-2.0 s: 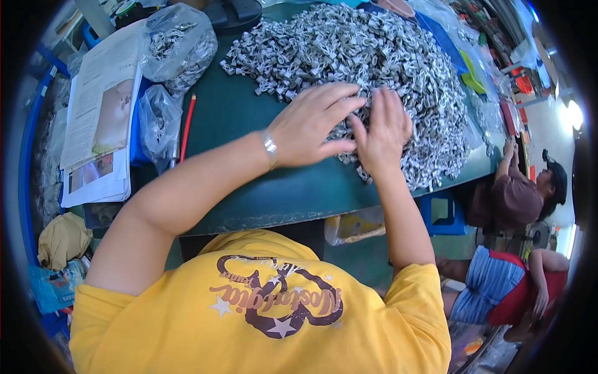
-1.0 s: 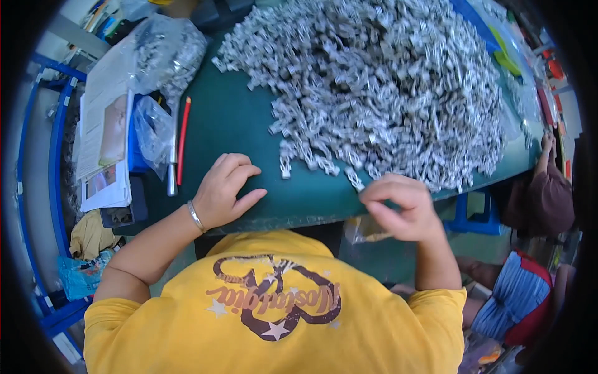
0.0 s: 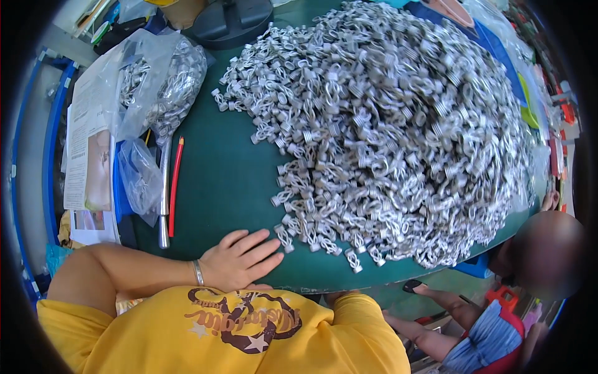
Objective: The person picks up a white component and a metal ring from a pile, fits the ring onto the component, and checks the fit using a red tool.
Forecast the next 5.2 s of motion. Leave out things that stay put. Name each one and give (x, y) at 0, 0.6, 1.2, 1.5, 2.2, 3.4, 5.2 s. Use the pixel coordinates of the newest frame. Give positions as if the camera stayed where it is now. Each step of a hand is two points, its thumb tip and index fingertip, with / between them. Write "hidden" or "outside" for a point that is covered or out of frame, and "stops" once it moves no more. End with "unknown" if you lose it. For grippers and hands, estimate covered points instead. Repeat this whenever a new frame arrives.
bunch of silver components: hidden hidden hidden hidden hidden (321, 229) (280, 218)
left hand: (265, 279)/(278, 257) (267, 269)/(279, 245) (273, 263)/(280, 239) (278, 262)/(285, 237) (268, 254)/(267, 236) (256, 246)/(254, 235) (282, 238)/(286, 224)
right hand: (321, 255)/(314, 254) (334, 251)/(325, 252) (357, 231)/(358, 220) (371, 176)/(381, 171) (375, 183)/(380, 158) (370, 208)/(367, 204) (370, 212)/(385, 189)

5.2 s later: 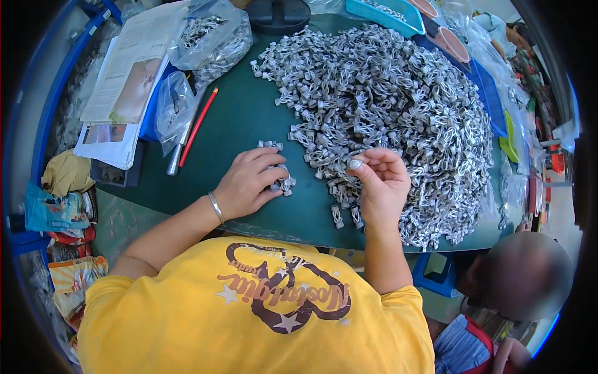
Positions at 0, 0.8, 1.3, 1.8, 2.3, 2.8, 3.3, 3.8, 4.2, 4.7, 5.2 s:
metal ring: (355, 165) (229, 129) stops
bunch of silver components: (278, 173) (271, 174) (271, 174) (304, 174) (273, 159) (284, 165) (289, 176) (293, 181) (293, 181) (291, 180) (301, 172)
left hand: (276, 191)/(284, 176) (236, 130)/(235, 126) (346, 191)/(377, 158) (283, 217)/(309, 172) (257, 206)/(248, 145) (285, 218)/(269, 153) (279, 205)/(271, 162) (275, 200)/(271, 160) (277, 203)/(268, 160) (307, 219)/(321, 201) (294, 196)/(301, 190)
right hand: (356, 165)/(369, 148) (330, 178)/(335, 163) (334, 217)/(357, 177) (319, 217)/(315, 196) (320, 188)/(318, 169) (327, 208)/(330, 174) (358, 177)/(342, 171) (348, 219)/(358, 206) (363, 220)/(366, 215) (321, 218)/(328, 195) (371, 226)/(376, 218)

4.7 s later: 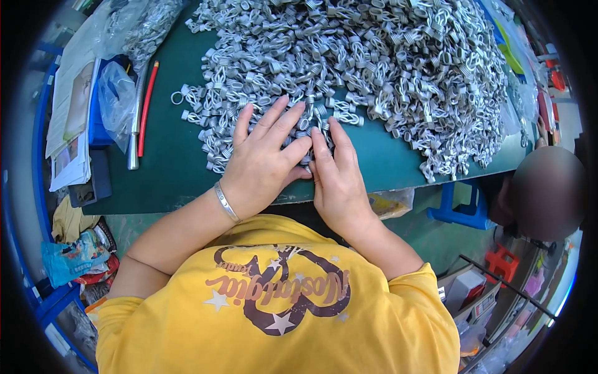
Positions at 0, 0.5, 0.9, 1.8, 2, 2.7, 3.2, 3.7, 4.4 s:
bunch of silver components: (262, 126) (268, 113) stops
silver twisted component: hidden hidden hidden (363, 111) (333, 132) (295, 171) (304, 141) (525, 122) hidden
left hand: (300, 170)/(309, 143) (273, 146)/(279, 135) (276, 148)/(281, 136) (279, 147)/(283, 131) (296, 153)/(297, 118) (281, 164)/(287, 159) (309, 176)/(304, 154) (245, 164)/(242, 158) (262, 165)/(261, 160)
right hand: (317, 165)/(316, 132) (384, 160)/(387, 148) (384, 165)/(390, 153) (362, 110)/(366, 99) (330, 134)/(355, 106) (296, 175)/(315, 156) (317, 137)/(304, 125) (519, 118)/(523, 116) (500, 116)/(503, 113)

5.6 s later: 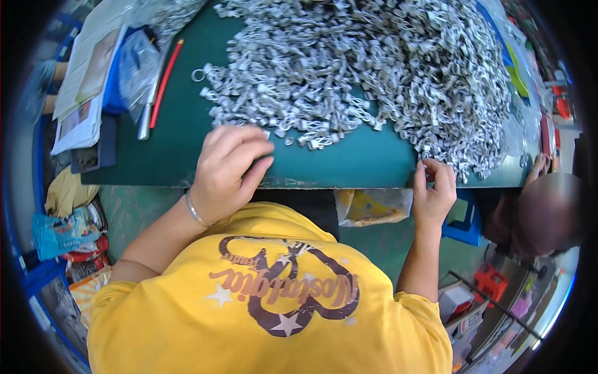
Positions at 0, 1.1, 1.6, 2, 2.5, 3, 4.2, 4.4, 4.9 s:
red pencil: (163, 83) (171, 70) (228, 83) (300, 108) (400, 156) (385, 141) (332, 154) stops
silver twisted component: hidden hidden hidden hidden hidden (358, 128) (279, 150) stops
left hand: (262, 156)/(266, 144) (185, 100)/(172, 95) (199, 92)/(195, 85) (222, 104)/(223, 107) (269, 148)/(293, 102) (278, 147)/(280, 114) (264, 158)/(266, 139) (265, 160)/(267, 139) (267, 163)/(269, 141)
right hand: (420, 165)/(425, 163) (277, 107)/(273, 99) (211, 108)/(206, 99) (233, 85)/(228, 71) (387, 137)/(395, 139) (361, 137)/(372, 131) (301, 147)/(308, 137) (298, 153)/(309, 143) (293, 162)/(318, 142)

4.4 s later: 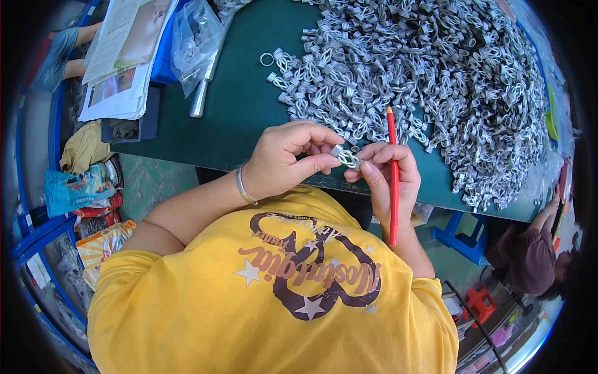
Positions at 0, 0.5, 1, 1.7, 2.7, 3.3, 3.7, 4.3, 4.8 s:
red pencil: (394, 175) (398, 178) (400, 187) (407, 174) (403, 181) (403, 192) (399, 167) (409, 183) (405, 183)
silver twisted component: (347, 157) (352, 159) (353, 161) (320, 159) (321, 157) (324, 168) (320, 153) (319, 156) (316, 157)
silver twisted component: hidden hidden hidden (390, 155) (365, 159) (343, 161) (331, 151) (333, 155) (335, 155)
silver twisted component: hidden hidden hidden hidden hidden hidden (382, 153) (363, 160) (366, 161)
left hand: (331, 162)/(337, 143) (334, 167)/(342, 147) (338, 147)/(351, 149) (342, 171)/(340, 158) (346, 169)/(353, 150) (349, 144)/(360, 146) (352, 163)/(351, 160) (347, 170)/(348, 152) (348, 169)/(353, 150)
right hand: (363, 162)/(375, 155) (357, 170)/(385, 159) (356, 175)/(386, 177) (386, 159)/(401, 162) (367, 171)/(399, 169) (379, 167)/(401, 178) (384, 158)/(396, 163) (390, 164)/(406, 164) (371, 175)/(402, 173)

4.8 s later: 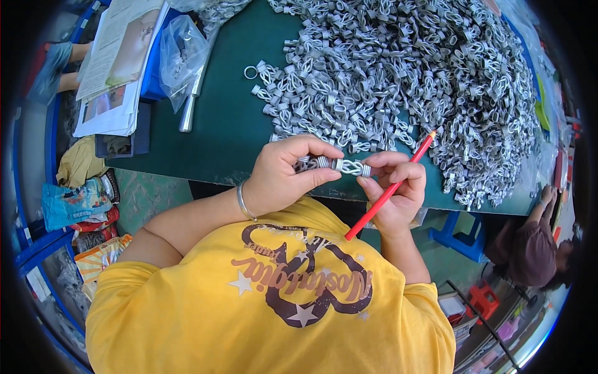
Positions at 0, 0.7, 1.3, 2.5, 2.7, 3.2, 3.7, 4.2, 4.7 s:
red pencil: (392, 187) (380, 168) (400, 184) (385, 151) (403, 169) (393, 187) (375, 154) (385, 165) (385, 173)
silver twisted component: (302, 165) hidden hidden (292, 147) (297, 151) (295, 160) (285, 152) (306, 163) (295, 157)
silver twisted component: (320, 163) hidden hidden hidden (310, 149) (314, 156) (314, 157) (314, 158) (306, 151)
silver twisted component: hidden (359, 148) (364, 162) hidden hidden hidden hidden hidden hidden
silver twisted component: hidden hidden hidden (365, 135) (367, 140) (354, 163) (297, 177) (318, 164) (313, 157)
silver twisted component: hidden hidden hidden hidden hidden hidden (356, 134) (347, 154) (341, 156)
left hand: (334, 176)/(338, 157) (327, 161)/(332, 149) (334, 173)/(335, 153) (323, 150)/(326, 151) (334, 154)/(337, 139) (336, 175)/(343, 154) (315, 148)/(317, 153) (334, 170)/(334, 144) (330, 167)/(327, 149)
right hand: (357, 181)/(389, 176) (363, 157)/(376, 160) (373, 163)/(394, 161) (372, 144)/(381, 147) (385, 145)/(400, 151) (360, 178)/(393, 175) (352, 147)/(369, 148) (359, 149)/(382, 148) (362, 154)/(378, 155)

